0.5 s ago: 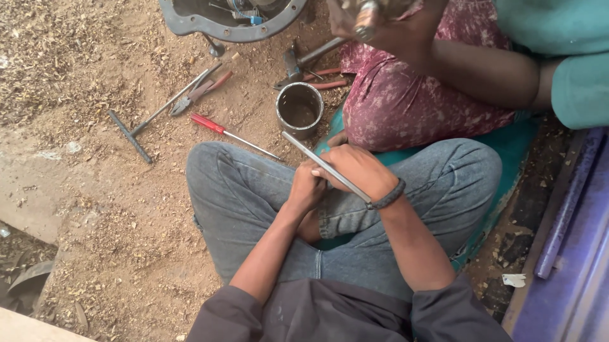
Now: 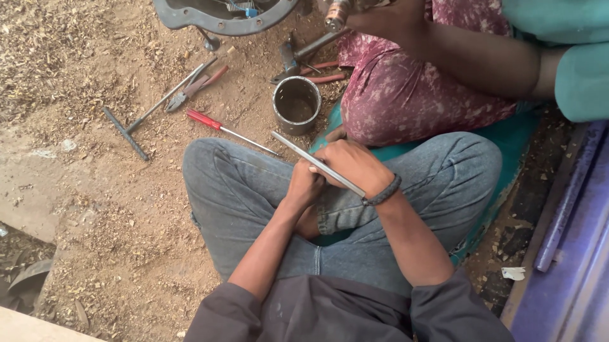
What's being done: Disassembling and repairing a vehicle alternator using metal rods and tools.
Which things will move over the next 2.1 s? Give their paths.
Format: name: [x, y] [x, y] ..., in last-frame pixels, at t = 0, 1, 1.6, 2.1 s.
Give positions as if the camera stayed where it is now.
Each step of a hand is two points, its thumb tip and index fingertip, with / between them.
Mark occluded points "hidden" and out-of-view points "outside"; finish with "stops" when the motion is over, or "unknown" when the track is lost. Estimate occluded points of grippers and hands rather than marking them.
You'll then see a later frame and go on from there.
silver T-handle socket wrench: [319, 165] [313, 165] [308, 168] [319, 127]
right hand: [314, 167]/[316, 165] [319, 167]/[310, 164] [315, 168]/[310, 164] [315, 163]/[325, 154]

